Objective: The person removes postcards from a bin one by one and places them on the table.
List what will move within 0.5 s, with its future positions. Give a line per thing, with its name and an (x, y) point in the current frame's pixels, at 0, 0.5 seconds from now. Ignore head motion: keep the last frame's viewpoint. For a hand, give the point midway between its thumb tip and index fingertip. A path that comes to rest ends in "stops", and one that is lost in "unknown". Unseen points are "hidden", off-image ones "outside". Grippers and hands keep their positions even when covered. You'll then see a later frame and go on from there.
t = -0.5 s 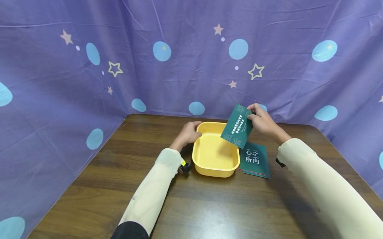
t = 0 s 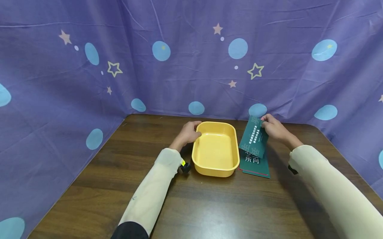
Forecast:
dark green postcard with white text: (254, 137) (255, 154)
right hand: (258, 122) (252, 139)

